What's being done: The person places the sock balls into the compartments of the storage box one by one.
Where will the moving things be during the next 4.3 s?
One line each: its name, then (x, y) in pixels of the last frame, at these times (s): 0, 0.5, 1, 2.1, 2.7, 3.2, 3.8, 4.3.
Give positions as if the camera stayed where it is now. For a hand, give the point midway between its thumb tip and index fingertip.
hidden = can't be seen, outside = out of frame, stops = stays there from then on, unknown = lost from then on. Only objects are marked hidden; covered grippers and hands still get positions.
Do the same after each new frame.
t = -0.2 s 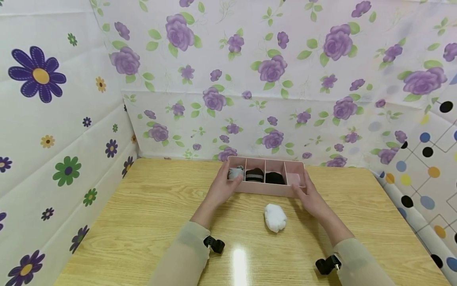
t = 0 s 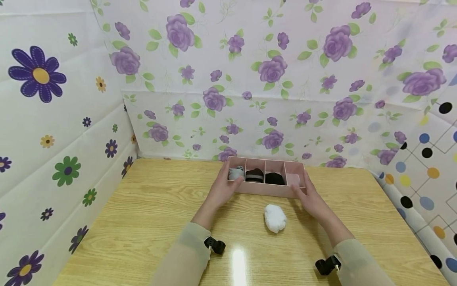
right hand: (294, 175) (294, 175) (294, 175) (299, 182) (290, 192) (278, 207) (271, 214) (270, 213)

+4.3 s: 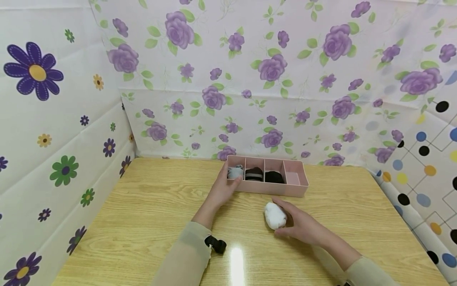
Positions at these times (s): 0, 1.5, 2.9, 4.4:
white sock ball: (275, 215) (283, 203) (299, 171) (295, 171)
right hand: (270, 211) (278, 202) (292, 170) (290, 170)

